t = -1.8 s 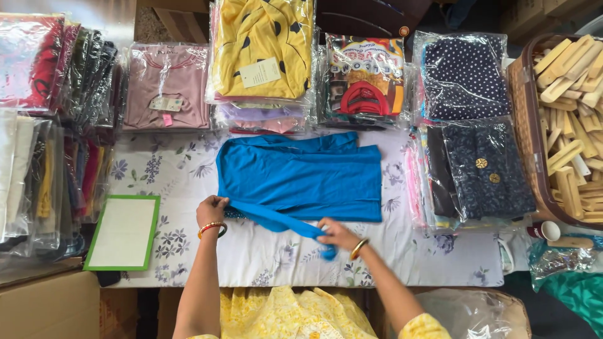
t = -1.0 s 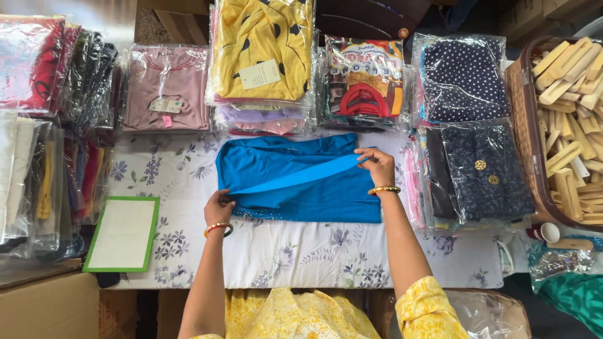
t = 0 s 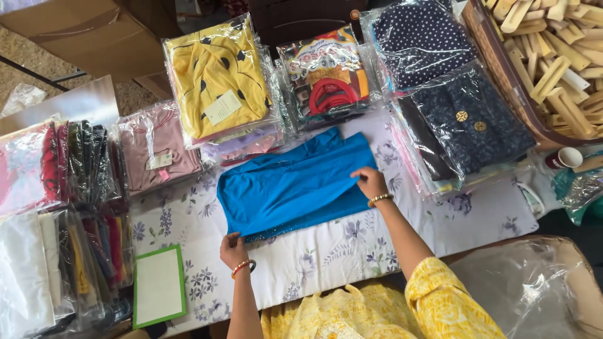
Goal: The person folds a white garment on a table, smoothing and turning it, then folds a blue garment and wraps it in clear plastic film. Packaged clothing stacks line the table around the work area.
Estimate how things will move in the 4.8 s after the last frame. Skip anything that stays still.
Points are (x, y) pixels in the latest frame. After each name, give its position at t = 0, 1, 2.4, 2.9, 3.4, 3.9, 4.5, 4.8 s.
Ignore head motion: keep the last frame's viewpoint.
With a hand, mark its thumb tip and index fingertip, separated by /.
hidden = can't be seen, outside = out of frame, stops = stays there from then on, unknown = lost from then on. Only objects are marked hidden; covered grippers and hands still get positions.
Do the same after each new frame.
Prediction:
blue long-sleeved top with sequins: (297, 188) (302, 193) (306, 214) (306, 214) (307, 213) (306, 213) (310, 217) (311, 214)
left hand: (241, 236)/(238, 234) (235, 238)/(220, 233) (279, 256)/(270, 244) (270, 246)/(267, 243) (267, 251)/(261, 243) (247, 275)/(243, 257) (256, 243)/(250, 235) (244, 207)/(236, 193)
right hand: (358, 179)/(352, 174) (371, 197)/(382, 179) (362, 223)/(366, 210) (367, 213)/(369, 205) (374, 209)/(378, 195) (392, 225)/(395, 214) (382, 209)/(381, 197) (371, 177)/(366, 167)

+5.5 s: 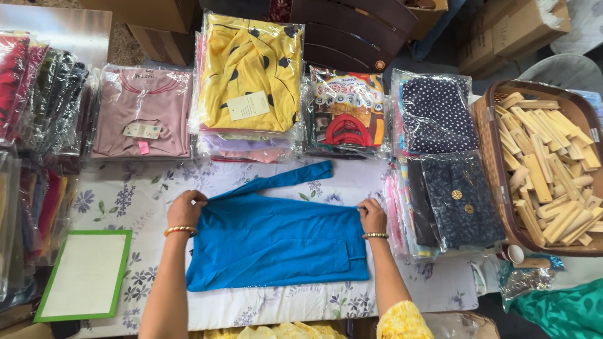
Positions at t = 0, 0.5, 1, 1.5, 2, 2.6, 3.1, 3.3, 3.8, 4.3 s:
blue long-sleeved top with sequins: (279, 240) (281, 251) (277, 251) (272, 253) (278, 248) (285, 248) (288, 250) (287, 248) (292, 252) (287, 248)
left hand: (203, 202)/(203, 200) (207, 239)/(206, 234) (207, 242)/(210, 238) (210, 233)/(211, 230) (211, 235)/(217, 223) (221, 237)/(231, 224) (222, 240)/(230, 229) (221, 240)/(232, 231) (220, 233)/(229, 229) (209, 222)/(223, 215)
right hand: (360, 208)/(359, 206) (364, 235)/(358, 229) (263, 216)/(244, 206) (299, 214)/(297, 207) (352, 271)/(353, 265) (335, 281)/(334, 284) (333, 269)/(336, 266) (332, 270)/(333, 260) (323, 322)/(328, 317) (345, 236)/(348, 232)

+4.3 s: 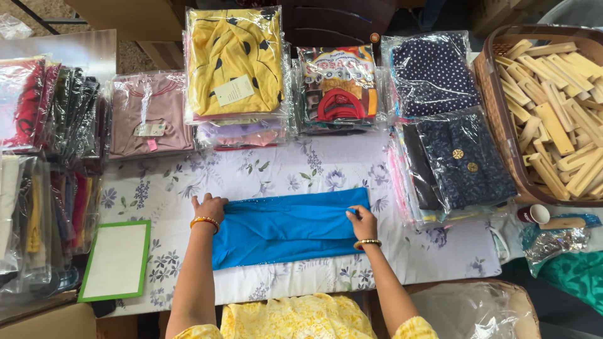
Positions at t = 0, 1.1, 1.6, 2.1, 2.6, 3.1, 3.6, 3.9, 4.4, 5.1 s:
blue long-sleeved top with sequins: (290, 229) (289, 223) (288, 228) (282, 228) (272, 230) (270, 235) (272, 236) (267, 236) (262, 234) (240, 240)
left hand: (215, 211)/(228, 203) (267, 216)/(258, 195) (223, 207)/(212, 190) (305, 223)/(309, 215) (319, 210)/(333, 206) (334, 215)/(336, 209) (344, 218)/(342, 207) (335, 223)/(339, 215) (326, 243)/(316, 229) (246, 260)/(245, 263)
right hand: (346, 212)/(349, 208) (323, 214)/(328, 193) (342, 211)/(349, 191) (352, 218)/(373, 197) (338, 224)/(346, 200) (346, 251)/(347, 232) (351, 238)/(356, 226) (338, 236)/(343, 215) (322, 209)/(304, 203) (235, 211)/(228, 205)

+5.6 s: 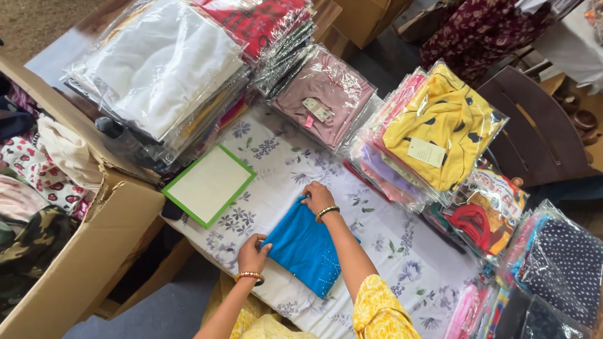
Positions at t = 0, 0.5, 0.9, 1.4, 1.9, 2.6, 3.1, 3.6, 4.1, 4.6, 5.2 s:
blue long-sleeved top with sequins: (306, 247) (312, 250) (388, 281) (422, 277) (381, 279) (379, 273) (372, 271) (371, 276) (374, 277) (377, 278) (388, 287)
left hand: (272, 247)/(266, 240) (275, 249)/(267, 242) (357, 275)/(361, 259) (378, 277)/(389, 280) (354, 257)/(364, 252) (376, 227)/(375, 215) (362, 237)/(361, 225) (357, 257)/(351, 240) (346, 277)/(349, 250) (347, 280)/(350, 254) (383, 274)/(397, 264)
right hand: (301, 203)/(304, 196) (321, 215)/(319, 207) (419, 283)/(419, 271) (439, 324)/(442, 318) (409, 298)/(410, 294) (418, 258)/(425, 253) (401, 277)/(408, 271) (393, 294)/(402, 288) (388, 308)/(399, 297) (389, 315)/(398, 304) (391, 289)/(410, 277)

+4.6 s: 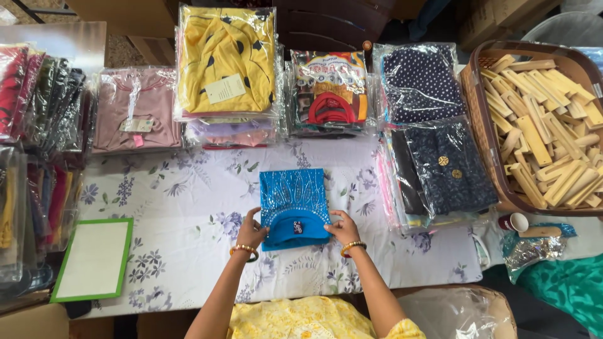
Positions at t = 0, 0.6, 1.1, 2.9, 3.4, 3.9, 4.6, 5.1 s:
clear plastic bag: hidden hidden hidden hidden hidden (446, 310) (312, 263) (321, 261)
left hand: (269, 230)/(260, 208) (283, 204)/(286, 188) (292, 188)/(292, 168) (265, 251)/(262, 229) (277, 263)/(277, 244) (281, 264)/(281, 246) (261, 242)/(256, 222) (294, 254)/(300, 253)
right hand: (325, 227)/(329, 213) (302, 208)/(309, 188) (295, 194)/(300, 172) unknown

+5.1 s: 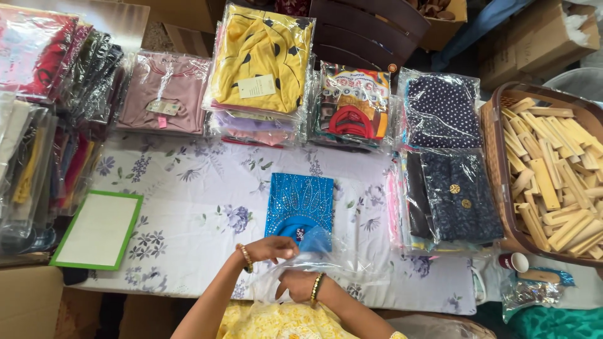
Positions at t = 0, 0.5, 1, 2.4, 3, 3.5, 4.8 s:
blue long-sleeved top with sequins: (301, 211) (301, 211) (301, 211) (322, 218) (322, 210) (327, 212) (329, 226)
clear plastic bag: (316, 264) (280, 220) (251, 209) (235, 208) (228, 207) (226, 206) (232, 202)
left hand: (292, 252)/(296, 252) (258, 214)/(257, 196) (218, 215)/(207, 194) (256, 244)/(248, 219) (266, 266)/(265, 250) (267, 236)/(265, 238) (256, 203)/(271, 184)
right hand: (296, 292)/(277, 298) (303, 275)/(288, 277) (317, 231)/(318, 221) (335, 230)/(328, 217) (332, 231)/(325, 217) (349, 237)/(344, 221) (353, 246)/(352, 228)

